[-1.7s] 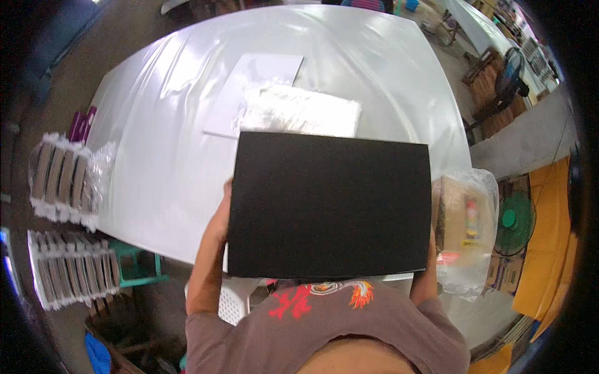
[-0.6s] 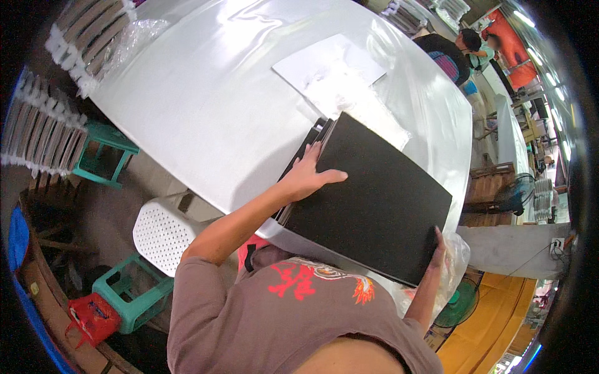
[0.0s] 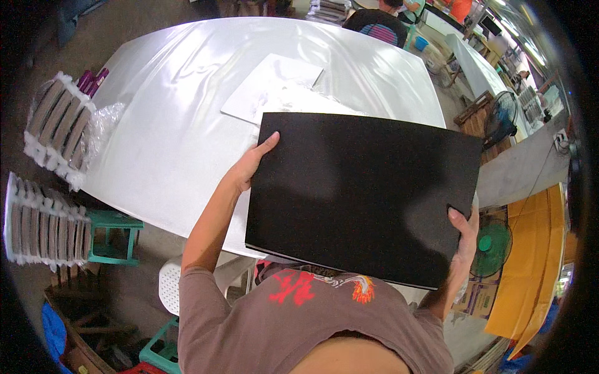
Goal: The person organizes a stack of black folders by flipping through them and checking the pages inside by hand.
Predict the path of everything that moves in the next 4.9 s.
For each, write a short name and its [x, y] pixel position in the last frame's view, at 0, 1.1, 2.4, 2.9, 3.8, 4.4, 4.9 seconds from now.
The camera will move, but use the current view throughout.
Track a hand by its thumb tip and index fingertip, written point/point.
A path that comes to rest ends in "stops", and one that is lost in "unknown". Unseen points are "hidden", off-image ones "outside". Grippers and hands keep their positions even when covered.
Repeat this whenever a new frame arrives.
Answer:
stack of black folders: hidden [380, 150] [398, 169] [401, 152] [398, 151] [403, 149] [391, 149]
stack of black folders: [363, 194] [365, 179] [391, 198] [387, 198] [391, 200] stops
left hand: [276, 133]/[280, 147] [228, 108]/[200, 79] [415, 240]/[410, 186] [408, 239]/[406, 189] [417, 241]/[409, 189] [405, 234]/[406, 193] [413, 229]/[411, 195]
right hand: [452, 213]/[459, 185] [408, 227]/[439, 195] [450, 213]/[424, 171] [450, 204]/[434, 173] [453, 195]/[438, 175] [453, 191]/[440, 173] [446, 188]/[437, 172]

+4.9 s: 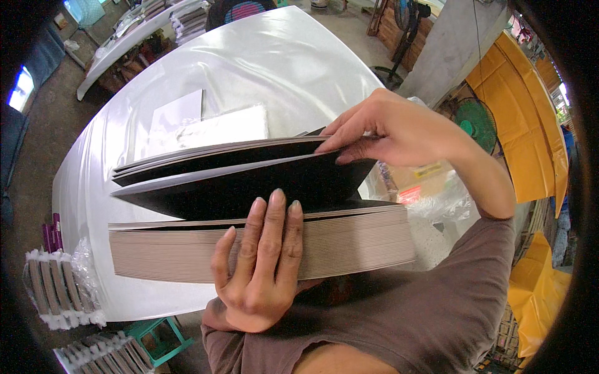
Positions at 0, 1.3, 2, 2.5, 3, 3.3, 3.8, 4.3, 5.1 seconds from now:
stack of black folders: [245, 173] [247, 170] [246, 161] [245, 165] [246, 158] [251, 154] [248, 166] [249, 149] [248, 166]
left hand: [313, 250]/[293, 210] [329, 259]/[294, 211] [329, 255]/[296, 212] [304, 245]/[297, 212] [299, 242]/[300, 217] [294, 240]/[300, 216] [294, 242]/[300, 217] [296, 243]/[302, 220] [296, 245]/[302, 223]
right hand: [347, 159]/[322, 149] [348, 168]/[315, 145] [348, 158]/[309, 137] [356, 192]/[316, 141] [343, 169]/[316, 146] [370, 212]/[332, 153] [344, 152]/[315, 143] [375, 210]/[322, 133] [345, 162]/[318, 137]

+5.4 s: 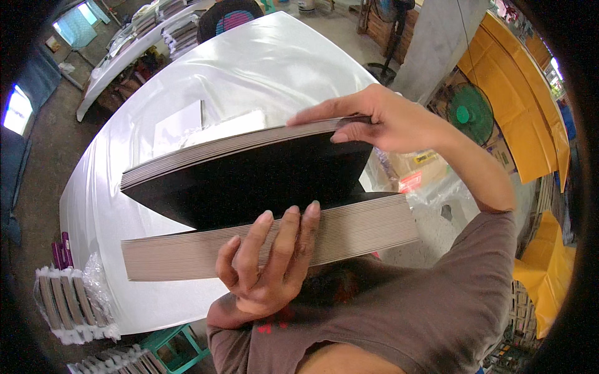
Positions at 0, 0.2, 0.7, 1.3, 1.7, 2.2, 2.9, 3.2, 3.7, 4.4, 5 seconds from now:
stack of black folders: [251, 168] [253, 162] [255, 158] [257, 154] [253, 157] [255, 156] [252, 151] [253, 162] [250, 158] [252, 164] [250, 165]
left hand: [301, 235]/[307, 214] [301, 237]/[306, 212] [311, 236]/[309, 208] [319, 235]/[311, 206] [318, 240]/[308, 209] [312, 238]/[309, 209] [317, 244]/[307, 213] [318, 245]/[307, 212] [315, 246]/[305, 215] [325, 252]/[303, 215] [326, 256]/[299, 213]
right hand: [338, 147]/[304, 128] [340, 148]/[312, 135] [361, 169]/[318, 137] [356, 163]/[324, 144] [353, 176]/[321, 135] [370, 187]/[323, 129] [361, 179]/[316, 128] [352, 154]/[310, 140] [360, 178]/[316, 136] [365, 184]/[318, 139] [357, 190]/[317, 141]

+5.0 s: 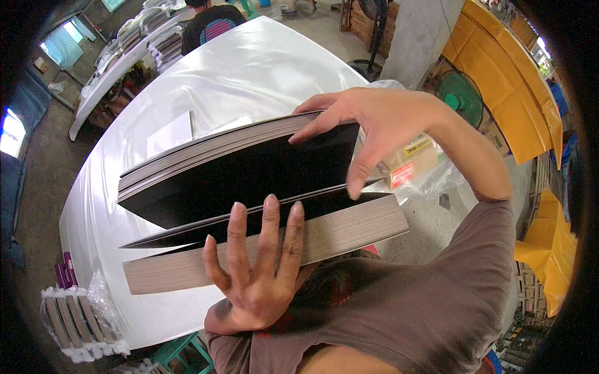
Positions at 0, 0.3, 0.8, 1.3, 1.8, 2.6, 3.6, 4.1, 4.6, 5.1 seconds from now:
stack of black folders: [240, 166] [246, 169] [244, 166] [243, 164] [247, 170] [237, 172] [238, 179] [245, 180] [249, 177] [254, 167]
stack of black folders: [269, 245] [272, 238] [271, 246] [270, 243] [271, 244] [262, 251] [265, 253] [270, 248] [275, 243] [280, 240]
left hand: [323, 251]/[292, 210] [314, 243]/[306, 214] [307, 240]/[305, 212] [306, 236]/[307, 212] [305, 240]/[304, 214] [298, 250]/[302, 226] [297, 248]/[301, 230] [305, 244]/[310, 226] [308, 240]/[312, 219] [310, 234]/[313, 211]
right hand: [347, 183]/[304, 138] [339, 156]/[302, 139] [379, 196]/[300, 138] [370, 178]/[305, 139] [367, 189]/[317, 138] [365, 192]/[305, 139] [374, 194]/[307, 147] [374, 195]/[318, 150] [362, 162]/[332, 153] [372, 166]/[326, 144]

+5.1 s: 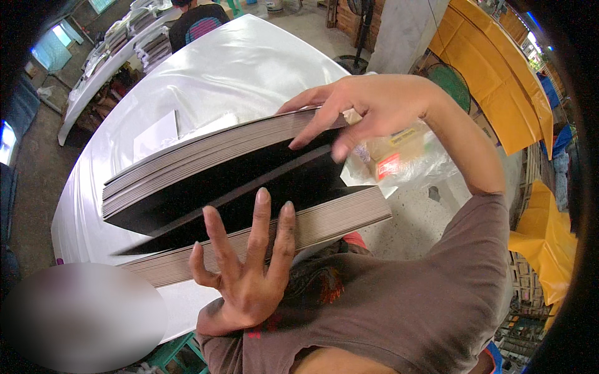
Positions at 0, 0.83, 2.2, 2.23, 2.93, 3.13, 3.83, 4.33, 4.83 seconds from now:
stack of black folders: [225, 168] [221, 174] [223, 179] [224, 178] [223, 179] [221, 175] [223, 178] [229, 182] [221, 181]
stack of black folders: [255, 240] [248, 248] [249, 246] [250, 245] [248, 245] [249, 248] [272, 273] [256, 274] [256, 274]
left hand: [285, 233]/[285, 210] [277, 241]/[279, 219] [280, 241]/[284, 224] [281, 241]/[283, 224] [278, 241]/[282, 225] [278, 240]/[279, 223] [214, 315]/[163, 274] [85, 252]/[69, 237] [139, 250]/[118, 226]
right hand: [344, 163]/[296, 143] [350, 190]/[287, 144] [333, 159]/[286, 146] [330, 156]/[284, 147] [332, 167]/[285, 148] [327, 163]/[290, 153] [295, 160]/[311, 84] [306, 165]/[323, 109] [280, 167]/[288, 125]

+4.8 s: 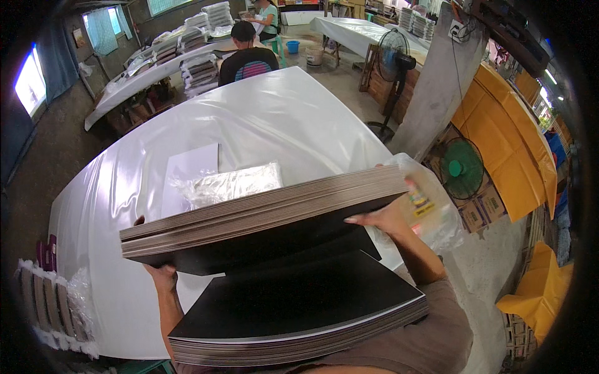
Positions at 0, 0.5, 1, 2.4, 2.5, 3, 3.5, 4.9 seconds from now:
stack of black folders: [267, 223] [265, 217] [169, 170] [138, 268] [138, 272] [130, 265] stops
stack of black folders: [298, 313] [298, 313] [298, 313] [263, 292] [261, 294] [276, 296] [281, 254] [288, 252]
left hand: [167, 267]/[144, 236] [204, 261]/[179, 236] [158, 276]/[157, 255] [128, 300]/[134, 299] [126, 301]/[134, 299] [185, 290]/[172, 259] [205, 289]/[170, 268] [210, 263]/[200, 259]
right hand: [344, 221]/[353, 186] [326, 217]/[337, 177] [136, 210]/[102, 100] [232, 320]/[199, 292] [232, 320]/[197, 294] [291, 297]/[230, 261] [351, 251]/[375, 205] [348, 217]/[370, 175]

